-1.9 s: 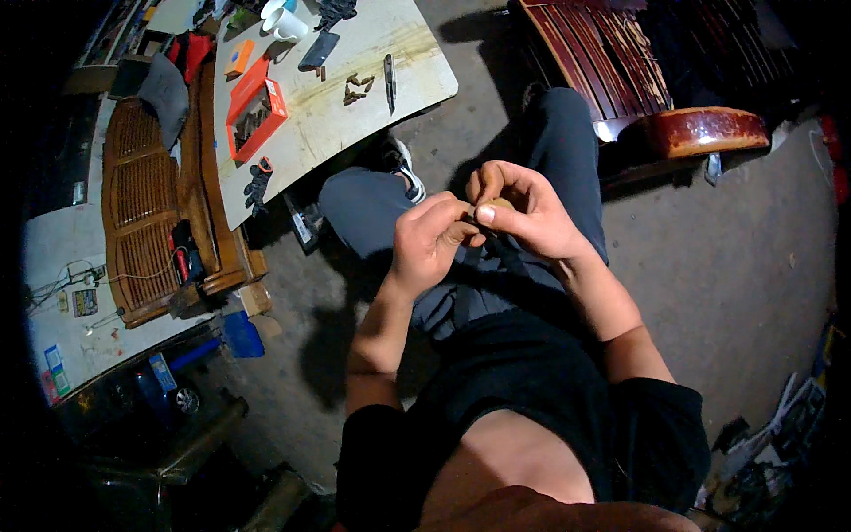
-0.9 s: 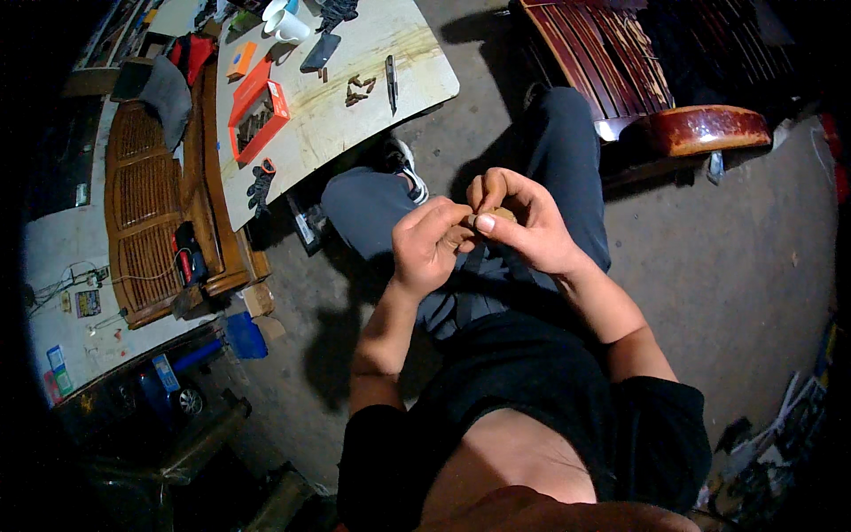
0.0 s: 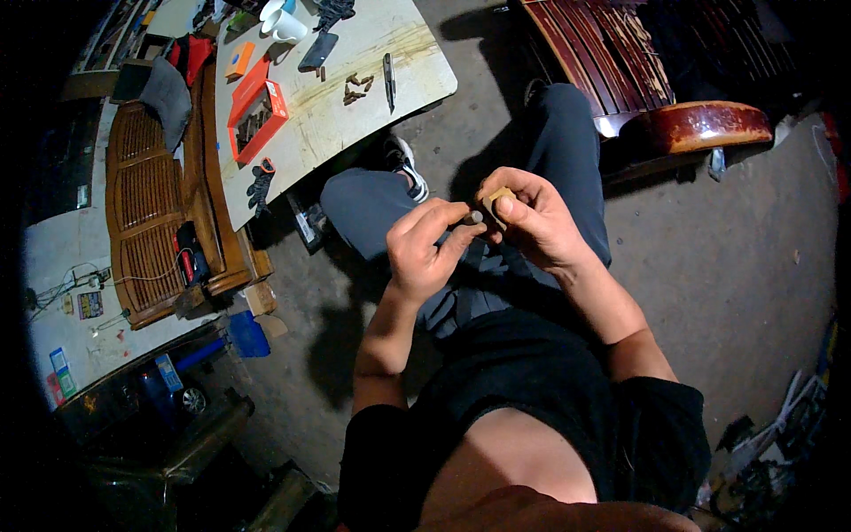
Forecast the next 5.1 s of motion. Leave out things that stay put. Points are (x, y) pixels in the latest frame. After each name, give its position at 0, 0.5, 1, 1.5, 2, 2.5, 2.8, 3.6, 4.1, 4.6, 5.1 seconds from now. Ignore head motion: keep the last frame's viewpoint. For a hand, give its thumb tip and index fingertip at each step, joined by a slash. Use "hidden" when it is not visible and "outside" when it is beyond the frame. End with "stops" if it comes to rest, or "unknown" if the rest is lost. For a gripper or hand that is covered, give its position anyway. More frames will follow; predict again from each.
small metal screwdriver bit: (473, 217) (473, 212) (473, 218) (473, 225) (473, 231) (468, 223) hidden hidden (467, 220) (474, 205) (496, 202)
left hand: (479, 223)/(464, 210) (469, 217)/(463, 206) (465, 218)/(466, 212) (457, 224)/(465, 217) (475, 237)/(473, 227) (468, 226)/(468, 208) (470, 219)/(468, 206) (464, 209)/(463, 199) (470, 215)/(467, 205) stops
right hand: (500, 200)/(478, 201) (488, 214)/(474, 201) (483, 214)/(476, 203) (475, 226)/(471, 218) (501, 225)/(480, 209) (478, 217)/(472, 218) (479, 209)/(471, 210) (473, 195)/(465, 198) (496, 207)/(475, 207) (489, 208)/(482, 199) (487, 216)/(487, 205)

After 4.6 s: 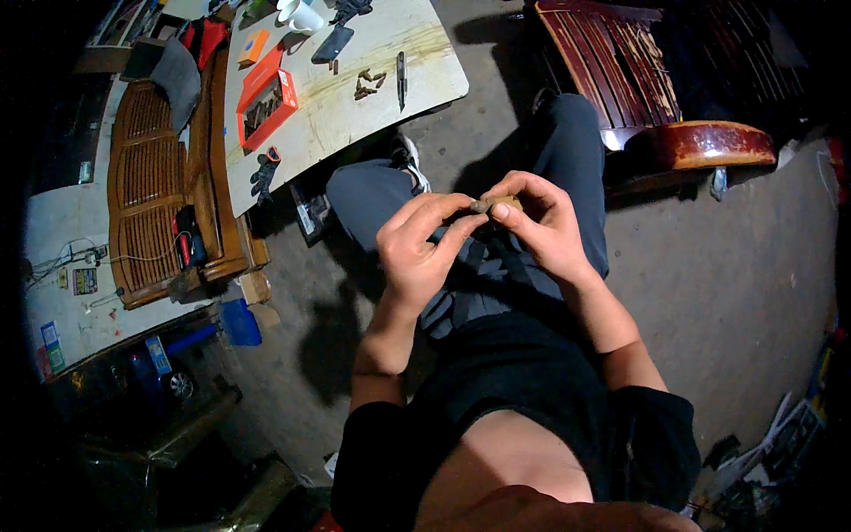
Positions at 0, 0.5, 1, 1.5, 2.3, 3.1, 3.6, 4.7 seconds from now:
small metal screwdriver bit: (479, 206) (501, 204) (487, 216) (480, 223) (483, 224) hidden hidden (477, 232)
folded piece of sandpaper: (503, 203) (509, 212) (510, 221) (522, 219) (504, 224) (492, 222) (489, 225) (493, 232)
left hand: (473, 215)/(465, 201) (476, 214)/(471, 199) (483, 218)/(477, 200) (480, 228)/(472, 207) (486, 228)/(476, 214) (474, 222)/(467, 214) (474, 225)/(467, 215) (484, 235)/(473, 220)
right hand: (493, 209)/(487, 201) (491, 217)/(492, 207) (496, 228)/(494, 212) (514, 228)/(500, 217) (507, 215)/(483, 211) (489, 202)/(468, 208) (487, 205)/(469, 212) (489, 229)/(471, 220)

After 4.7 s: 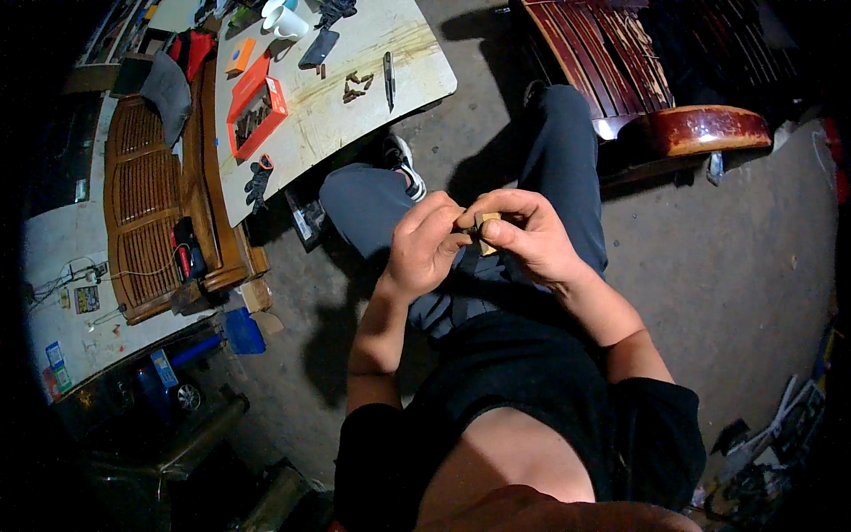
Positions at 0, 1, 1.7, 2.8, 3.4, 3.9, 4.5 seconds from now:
small metal screwdriver bit: (471, 230) (475, 209) (462, 225) (469, 224) (464, 223) (468, 228) (469, 238)
folded piece of sandpaper: (487, 230) (491, 216) (503, 224) (490, 233) (495, 231) (491, 235) (503, 241)
left hand: (477, 234)/(466, 218) (476, 215)/(470, 203) (471, 228)/(469, 210) (471, 225)/(462, 215) (470, 226)/(464, 214) (474, 233)/(464, 224) (479, 245)/(465, 233)
right hand: (482, 227)/(463, 219) (493, 194)/(472, 201) (507, 201)/(482, 203) (484, 214)/(463, 214) (495, 207)/(466, 208) (484, 232)/(466, 217) (509, 223)/(478, 229)

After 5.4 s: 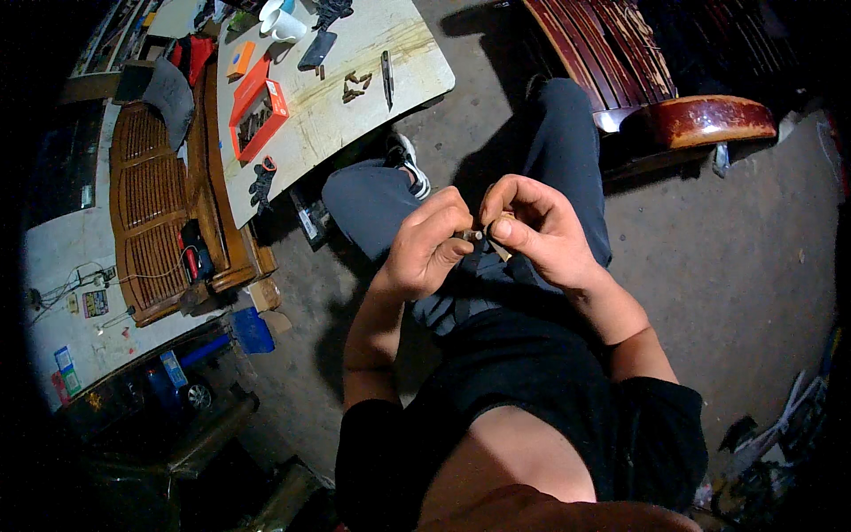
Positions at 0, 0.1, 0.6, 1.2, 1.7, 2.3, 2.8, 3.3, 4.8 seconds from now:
right hand: (492, 226)/(485, 219) (496, 215)/(487, 213) (494, 213)/(486, 196) (479, 225)/(470, 228) (478, 236)/(473, 233) (483, 242)/(472, 237) (495, 241)/(479, 234) (509, 254)/(484, 234) (506, 207)/(492, 205)

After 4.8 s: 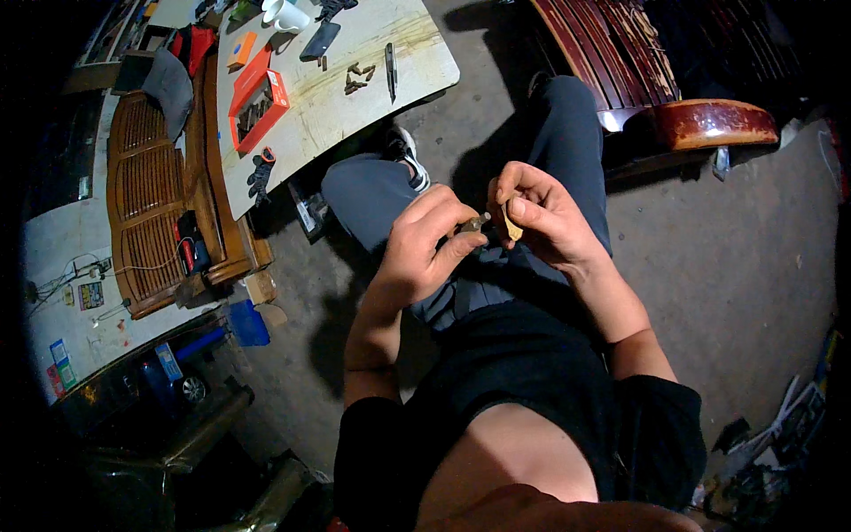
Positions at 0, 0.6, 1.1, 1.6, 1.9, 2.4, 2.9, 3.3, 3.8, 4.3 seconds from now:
folded piece of sandpaper: (509, 221) (519, 205) (508, 197) (493, 196) (488, 200) (487, 203) (506, 195) (498, 207) (508, 197) (496, 215)
left hand: (489, 238)/(469, 223) (484, 229)/(466, 215) (471, 222)/(455, 212) (473, 219)/(456, 211) (470, 218)/(461, 207) (472, 218)/(465, 210) (476, 220)/(462, 214) (475, 221)/(468, 212) (481, 220)/(463, 212) (479, 224)/(461, 218)
right hand: (513, 202)/(498, 200) (504, 213)/(505, 200) (496, 210)/(500, 189) (487, 205)/(494, 186) (491, 209)/(501, 200) (495, 210)/(506, 203) (502, 204)/(511, 193) (499, 213)/(511, 203) (510, 207)/(517, 196) (499, 222)/(511, 210)

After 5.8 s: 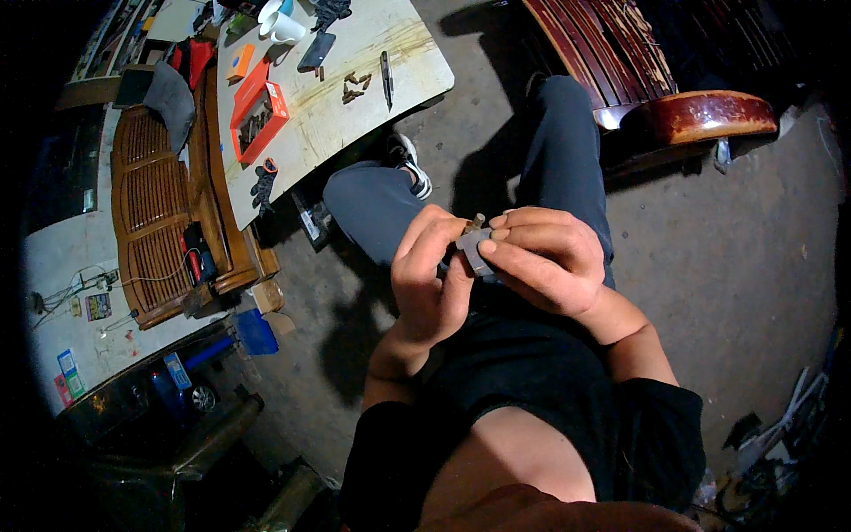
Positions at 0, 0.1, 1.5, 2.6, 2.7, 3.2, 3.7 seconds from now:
left hand: (476, 243)/(468, 233) (475, 242)/(466, 232) (469, 242)/(463, 229) (460, 235)/(456, 231) (462, 236)/(456, 231) (462, 238)/(456, 227) (469, 237)/(457, 217)
right hand: (499, 262)/(485, 245) (499, 265)/(484, 246) (498, 249)/(484, 245) (489, 267)/(471, 248) (484, 266)/(470, 246) (483, 258)/(478, 245) (479, 266)/(483, 251)

